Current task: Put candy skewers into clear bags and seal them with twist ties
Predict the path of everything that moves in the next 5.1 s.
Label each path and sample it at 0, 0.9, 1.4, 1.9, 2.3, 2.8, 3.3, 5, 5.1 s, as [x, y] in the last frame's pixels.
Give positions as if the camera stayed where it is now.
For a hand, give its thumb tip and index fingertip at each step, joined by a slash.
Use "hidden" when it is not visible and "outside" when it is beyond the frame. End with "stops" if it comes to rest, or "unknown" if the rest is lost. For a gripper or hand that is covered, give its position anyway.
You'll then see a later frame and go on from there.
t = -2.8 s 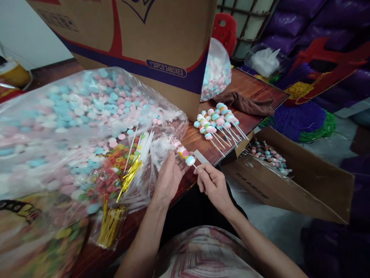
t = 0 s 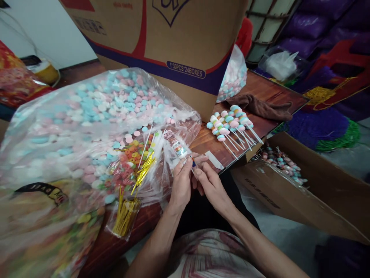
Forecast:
pastel candy skewer: [180, 151] [113, 168] [109, 168] [110, 166] [111, 167] [114, 164] [120, 161] [188, 152] [189, 153]
clear printed candy bag: [177, 148] [110, 165] [106, 164] [108, 163] [108, 162] [112, 161] [119, 158] [190, 149] [190, 150]
gold twist tie: hidden hidden hidden hidden hidden [137, 155] [139, 148] hidden [184, 168]
left hand: [193, 157]/[198, 154] [123, 176]/[122, 184] [117, 177]/[117, 180] [121, 176]/[119, 180] [122, 177]/[113, 181] [125, 175]/[116, 179] [130, 172]/[123, 176] [184, 167]/[183, 163] [184, 167]/[183, 163]
right hand: [193, 168]/[195, 177] [153, 165]/[151, 171] [142, 167]/[143, 169] [141, 170]/[142, 171] [141, 167]/[140, 169] [143, 158]/[134, 157] [144, 149]/[136, 141] unknown

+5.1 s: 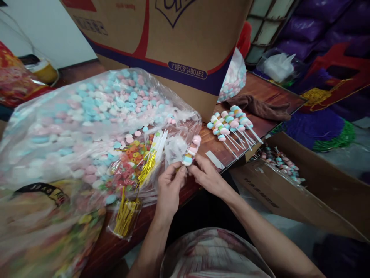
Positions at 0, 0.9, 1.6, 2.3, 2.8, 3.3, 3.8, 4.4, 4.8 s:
pastel candy skewer: [191, 152] [195, 149] [218, 154] [305, 147] hidden hidden hidden hidden hidden
clear printed candy bag: [193, 150] [196, 145] [216, 149] [306, 149] hidden hidden hidden hidden hidden
gold twist tie: [187, 167] [198, 162] [224, 171] hidden hidden hidden hidden hidden hidden
clear printed candy bag: hidden hidden [186, 158] [183, 157] [179, 159] [199, 157] [209, 155] [195, 160] [197, 161]
left hand: [186, 166]/[185, 163] [196, 160]/[196, 162] [226, 166]/[228, 172] [176, 161]/[176, 151] [174, 155]/[175, 158] [190, 156]/[189, 162] [210, 157]/[207, 155] [199, 157]/[199, 160] [197, 158]/[195, 160]
right hand: [189, 163]/[189, 167] [199, 165]/[196, 169] [229, 169]/[226, 175] [282, 148]/[276, 150] [206, 173]/[199, 174] [202, 154]/[203, 162] [212, 157]/[216, 166] [208, 159]/[211, 167] [209, 157]/[212, 168]

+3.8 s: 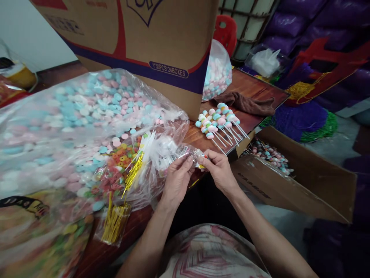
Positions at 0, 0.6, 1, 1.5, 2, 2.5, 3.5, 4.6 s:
clear printed candy bag: [190, 156] [178, 161] [179, 162] [179, 161] [177, 163] [179, 161] [182, 164] [178, 165]
left hand: [194, 157]/[193, 155] [184, 157]/[186, 161] [183, 158]/[181, 161] [175, 159]/[179, 165] [182, 160]/[181, 158] [177, 160]/[181, 165] [181, 161]/[184, 159] [178, 162]/[178, 165]
right hand: [197, 156]/[201, 165] [194, 158]/[198, 166] [195, 157]/[199, 167] [196, 155]/[202, 168] [194, 158]/[201, 170] [196, 156]/[203, 169] [204, 164]/[192, 167] [192, 160]/[194, 170]

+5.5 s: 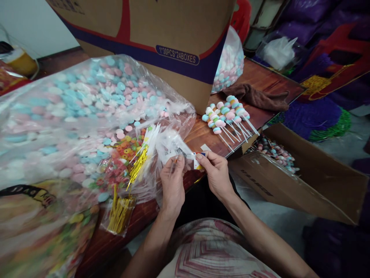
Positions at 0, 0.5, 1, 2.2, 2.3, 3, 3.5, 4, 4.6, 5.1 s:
clear printed candy bag: [185, 161] [178, 164] [179, 162] [185, 160] [184, 161] [182, 160] [186, 156] [190, 159] [189, 160] [184, 160]
left hand: [185, 155]/[185, 160] [189, 155]/[178, 154] [175, 153]/[176, 157] [188, 159]/[186, 153] [189, 157]/[185, 154] [182, 155]/[177, 153] [177, 150]/[196, 156] [192, 152]/[191, 150] [193, 153]/[188, 156] [183, 156]/[179, 157]
right hand: [196, 155]/[201, 166] [200, 154]/[201, 164] [199, 154]/[203, 166] [201, 155]/[204, 167] [200, 154]/[205, 168] [196, 159]/[196, 162] [209, 154]/[198, 159] [208, 159]/[197, 163] [197, 160]/[198, 166] [198, 157]/[202, 168]

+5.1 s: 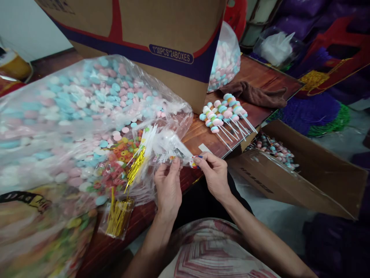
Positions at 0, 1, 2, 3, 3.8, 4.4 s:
left hand: [180, 157]/[176, 158] [177, 154]/[176, 156] [176, 157]/[179, 156] [175, 158]/[179, 156] stops
right hand: [195, 158]/[199, 168] [202, 170]/[192, 162] [186, 170]/[183, 165] [185, 164]/[185, 159] [187, 163]/[188, 162] [191, 164]/[185, 161]

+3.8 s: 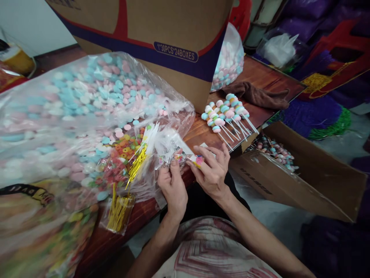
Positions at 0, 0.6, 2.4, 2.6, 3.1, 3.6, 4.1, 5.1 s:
left hand: [175, 160]/[179, 157] [176, 159]/[182, 157] [178, 157]/[178, 166] [175, 157]/[176, 167] [179, 155]/[179, 164] [170, 154]/[174, 155] [173, 152]/[177, 151] [170, 153]/[175, 154]
right hand: [188, 161]/[189, 160] [192, 162]/[186, 159] [187, 162]/[188, 167] [186, 162]/[191, 166] [187, 163]/[181, 161] [192, 158]/[178, 156] [180, 172]/[176, 151] [197, 146]/[184, 151]

